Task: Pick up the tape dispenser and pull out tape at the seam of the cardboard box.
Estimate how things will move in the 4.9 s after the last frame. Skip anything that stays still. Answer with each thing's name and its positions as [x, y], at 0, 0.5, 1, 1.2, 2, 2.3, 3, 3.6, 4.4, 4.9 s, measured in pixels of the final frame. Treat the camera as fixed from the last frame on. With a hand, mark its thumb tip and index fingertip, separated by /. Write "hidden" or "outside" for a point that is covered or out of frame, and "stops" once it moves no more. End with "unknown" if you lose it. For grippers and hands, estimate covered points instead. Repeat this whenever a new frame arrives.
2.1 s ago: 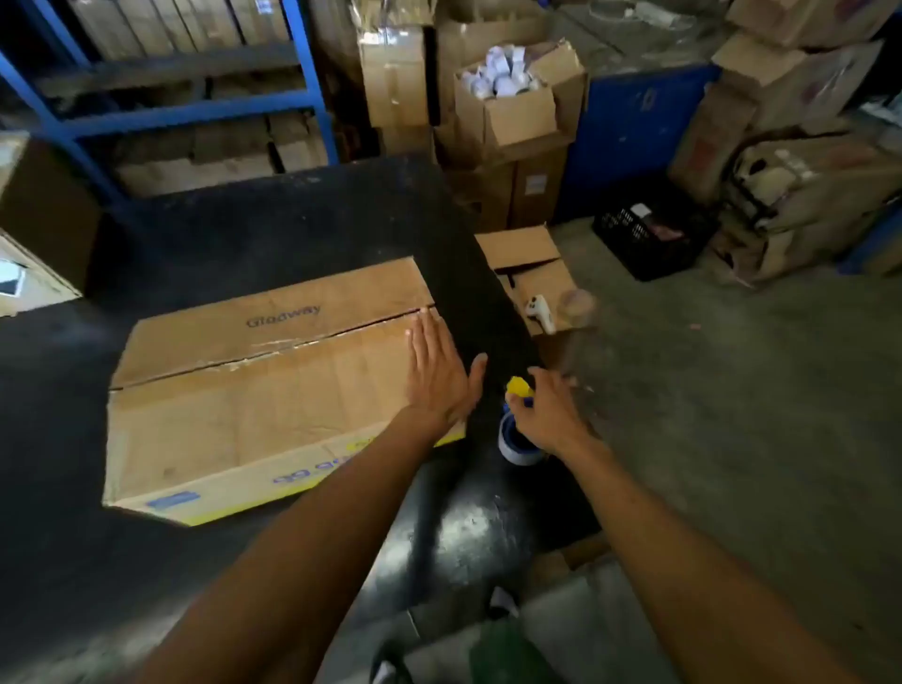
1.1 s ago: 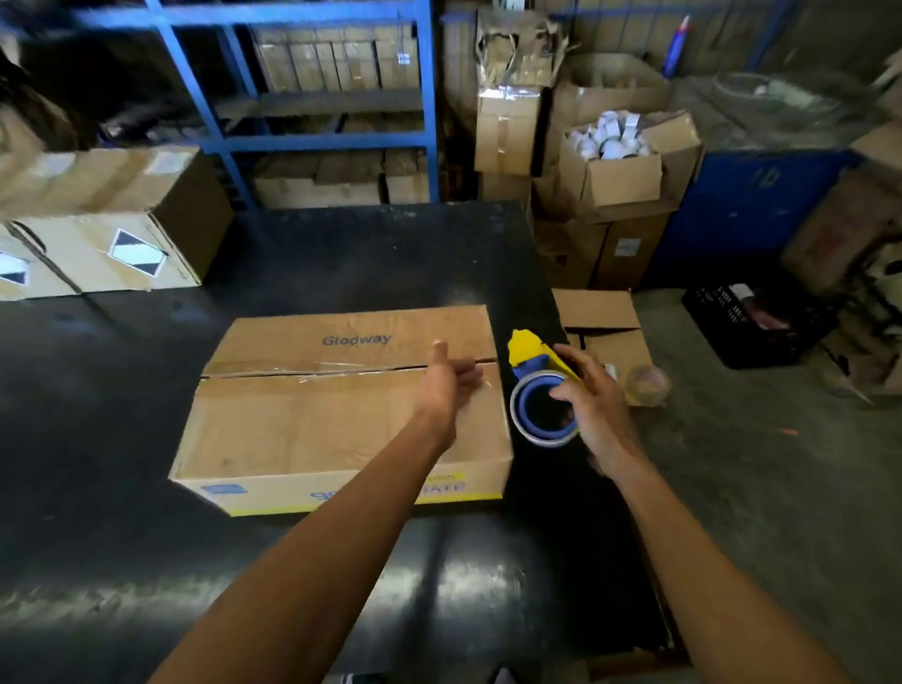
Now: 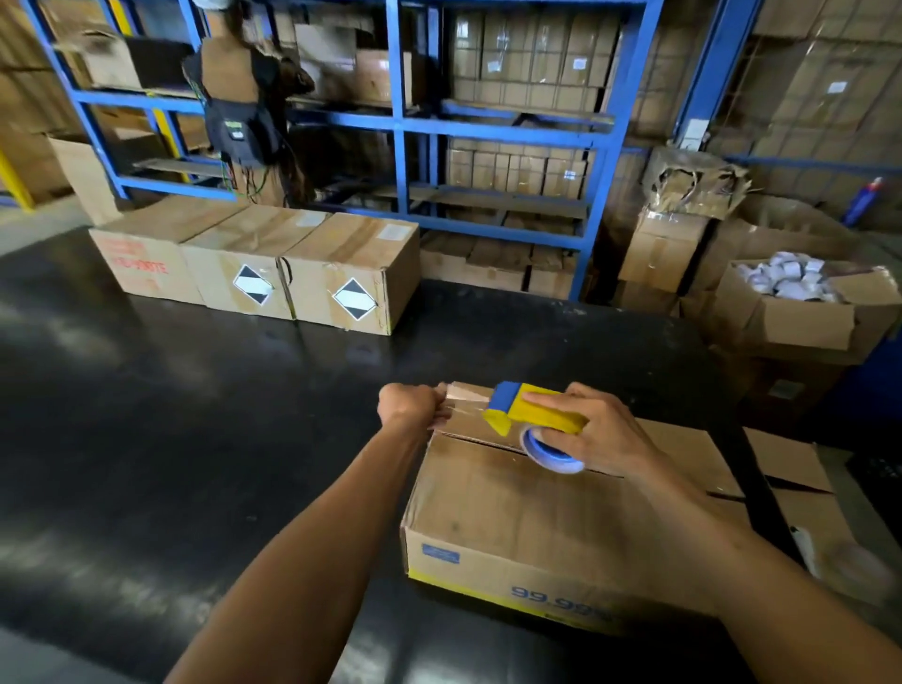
yellow and blue tape dispenser: [540, 422] [519, 447] [520, 449] [522, 449] [620, 477] [624, 480] [695, 489] [693, 490] [788, 506] [823, 514]
left hand: [445, 393]/[445, 406] [423, 433]/[425, 436] [417, 447]/[377, 429] [464, 440]/[447, 420] [479, 443]/[451, 417] [578, 502]/[560, 466] [587, 502]/[566, 463] [680, 544]/[621, 476] [803, 590]/[705, 485] [799, 590]/[701, 488]
right hand: [536, 435]/[526, 393] [517, 462]/[503, 435] [522, 460]/[505, 431] [521, 461]/[509, 433] [618, 486]/[594, 455] [619, 484]/[593, 457] [694, 499]/[665, 468] [689, 500]/[661, 472] [783, 513]/[749, 483] [827, 524]/[786, 491]

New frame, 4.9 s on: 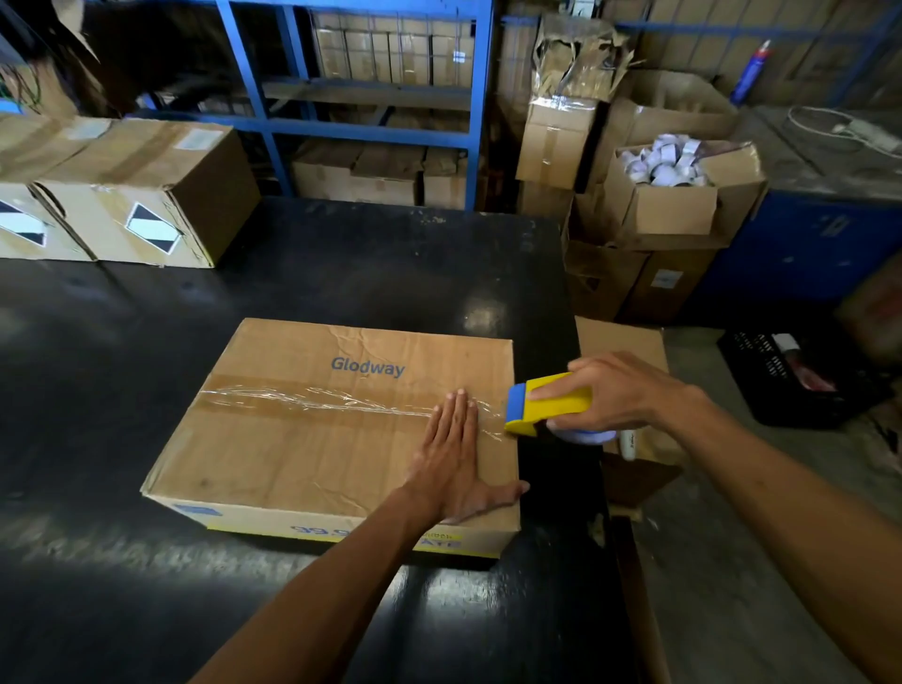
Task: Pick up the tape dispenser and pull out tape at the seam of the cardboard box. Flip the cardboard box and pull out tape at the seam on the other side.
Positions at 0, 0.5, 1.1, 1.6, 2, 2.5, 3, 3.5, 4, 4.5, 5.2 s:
brown Glodway cardboard box: [345, 430] [345, 430] [345, 430] [357, 407] [353, 413] [337, 410] [343, 407] stops
yellow and blue tape dispenser: [552, 409] [559, 418] [578, 426] [508, 418] [396, 462] [364, 498] [285, 562] [227, 565] [288, 535] [302, 533] [301, 531]
left hand: [526, 483]/[467, 396] [526, 481]/[469, 396] [521, 410]/[473, 383] [441, 476]/[433, 427] [355, 521]/[386, 462] [329, 525]/[360, 468] [220, 453]/[274, 512] [223, 516]/[232, 510] [172, 496]/[171, 494] [183, 501]/[187, 491] [200, 516]/[207, 465]
right hand: [549, 418]/[529, 390] [559, 440]/[533, 412] [568, 446]/[559, 412] [495, 417]/[510, 378] [375, 464]/[400, 415] [343, 502]/[371, 448] [283, 600]/[280, 526] [219, 603]/[227, 526] [289, 573]/[270, 512] [294, 575]/[294, 525] [291, 573]/[287, 517]

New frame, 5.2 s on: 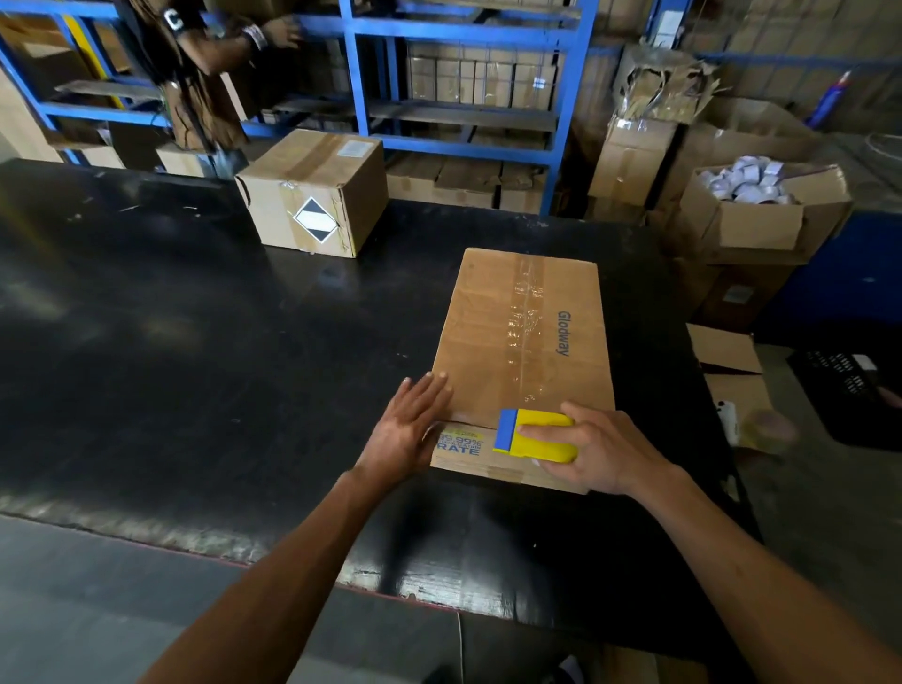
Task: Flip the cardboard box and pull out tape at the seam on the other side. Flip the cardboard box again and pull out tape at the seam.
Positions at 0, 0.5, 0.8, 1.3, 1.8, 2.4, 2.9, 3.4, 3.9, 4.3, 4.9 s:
yellow and blue tape dispenser: [537, 436] [535, 435] [578, 438] [580, 437] [582, 435] [622, 442] [643, 444] [676, 448] [696, 458] [669, 457] [684, 417]
left hand: [446, 423]/[447, 387] [442, 435]/[462, 399] [447, 428]/[462, 397] [518, 432]/[524, 393] [521, 438]/[530, 397] [564, 445]/[579, 402] [560, 443]/[577, 403] [613, 455]/[620, 403] [616, 449]/[620, 405] [615, 449]/[603, 399] [623, 441]/[587, 374]
right hand: [536, 464]/[520, 427] [539, 472]/[524, 437] [583, 470]/[566, 432] [588, 474]/[569, 431] [585, 466]/[569, 427] [631, 476]/[609, 432] [653, 474]/[630, 432] [686, 476]/[661, 435] [707, 490]/[684, 445] [668, 489]/[651, 456] [683, 459]/[675, 420]

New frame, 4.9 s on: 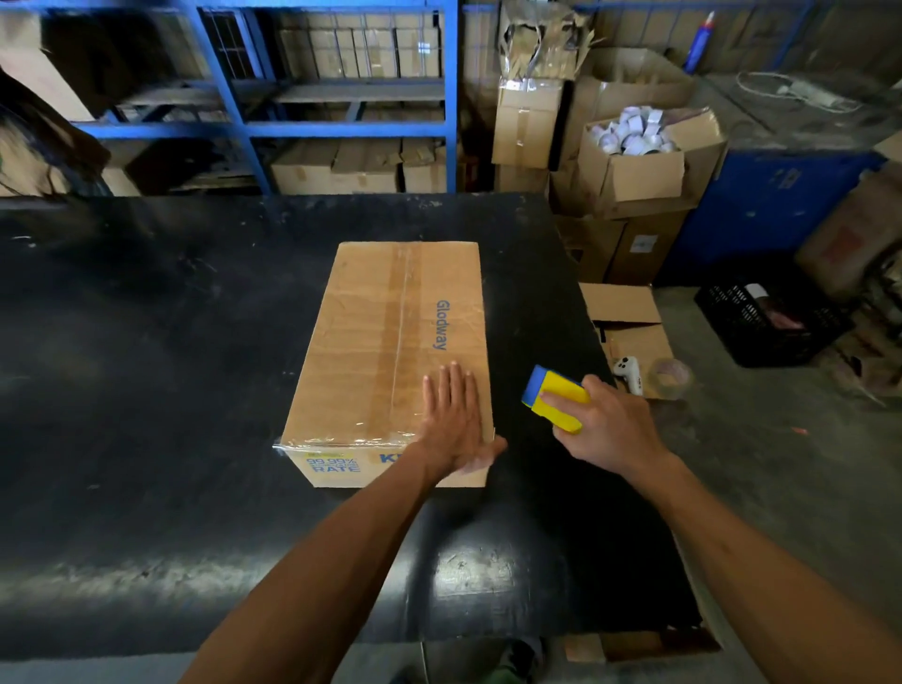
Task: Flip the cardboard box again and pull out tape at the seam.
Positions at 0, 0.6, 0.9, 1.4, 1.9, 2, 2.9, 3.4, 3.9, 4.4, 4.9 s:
brown Glodway cardboard box: [395, 361] [384, 369] [390, 375] [389, 372] [376, 372] [375, 374] [443, 354] [436, 359] [435, 351] stops
yellow and blue tape dispenser: [558, 399] [510, 338] [518, 339] [537, 335] [549, 322] [545, 321] [511, 330] [493, 377] [465, 409] [422, 467] [426, 430]
left hand: [506, 434]/[466, 368] [456, 415]/[404, 367] [356, 448]/[360, 366] [457, 416]/[449, 352] [472, 395]/[440, 362] [528, 391]/[464, 354] [421, 434]/[430, 387] [405, 428]/[421, 390] [373, 371]/[414, 400] [369, 435]/[387, 432] [339, 414]/[343, 403]
right hand: [561, 443]/[550, 404] [497, 360]/[505, 321] [504, 341]/[517, 308] [526, 334]/[539, 305] [538, 313]/[551, 289] [534, 312]/[548, 286] [496, 321]/[511, 294] [481, 371]/[494, 337] [460, 422]/[465, 375] [429, 498]/[415, 451] [432, 465]/[411, 423]

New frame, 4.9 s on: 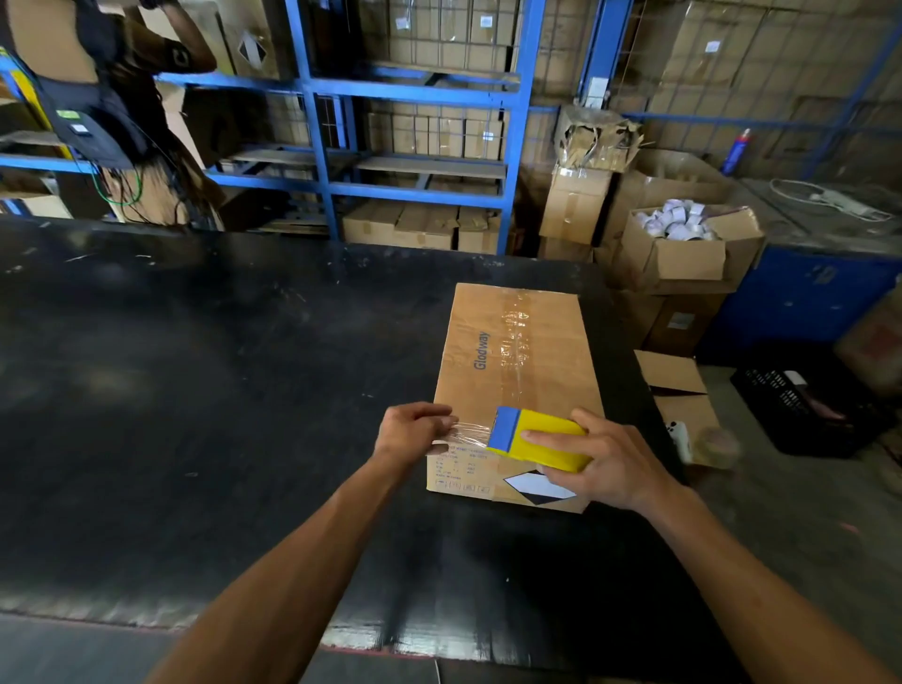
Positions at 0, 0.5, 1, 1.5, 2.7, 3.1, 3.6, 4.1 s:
yellow and blue tape dispenser: [538, 440] [511, 447] [506, 445] [503, 442] [570, 449] [572, 446] [572, 447] [635, 452]
left hand: [447, 424]/[449, 416] [434, 433]/[434, 422] [434, 430]/[428, 417] [432, 428]/[434, 401] [460, 439]/[465, 425] [515, 448]/[527, 409] [518, 454]/[527, 417] [550, 459]/[554, 417]
right hand: [543, 471]/[525, 433] [514, 481]/[499, 450] [513, 481]/[496, 449] [509, 479]/[493, 445] [583, 490]/[559, 447] [582, 476]/[563, 446] [583, 475]/[563, 450] [649, 481]/[622, 447]

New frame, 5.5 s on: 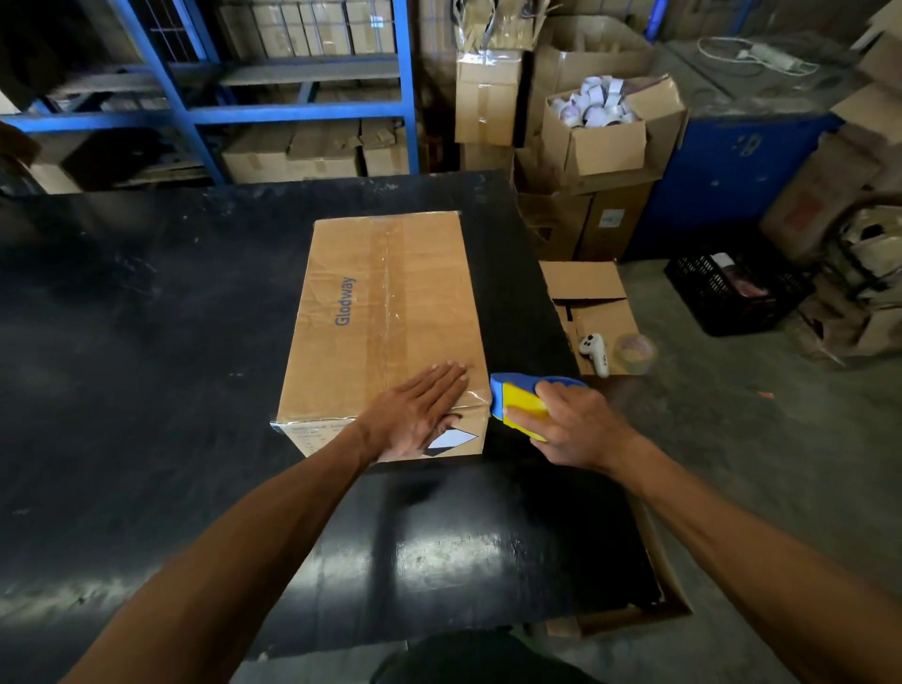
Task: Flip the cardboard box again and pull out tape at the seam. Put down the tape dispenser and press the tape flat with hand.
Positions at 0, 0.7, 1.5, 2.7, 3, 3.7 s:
brown Glodway cardboard box: [383, 333] [383, 333] [383, 333] [360, 347] [331, 357] [323, 344]
yellow and blue tape dispenser: [531, 403] [562, 411] [559, 431] stops
left hand: [457, 414]/[461, 374] [501, 386]/[468, 336] [507, 370]/[450, 329] [294, 449]/[286, 358] [294, 421]/[260, 354] [284, 404]/[260, 334]
right hand: [544, 442]/[520, 411] [569, 403]/[573, 398] [541, 369]/[562, 352] [353, 367]/[401, 323] [368, 362]/[408, 324] [365, 358]/[408, 324]

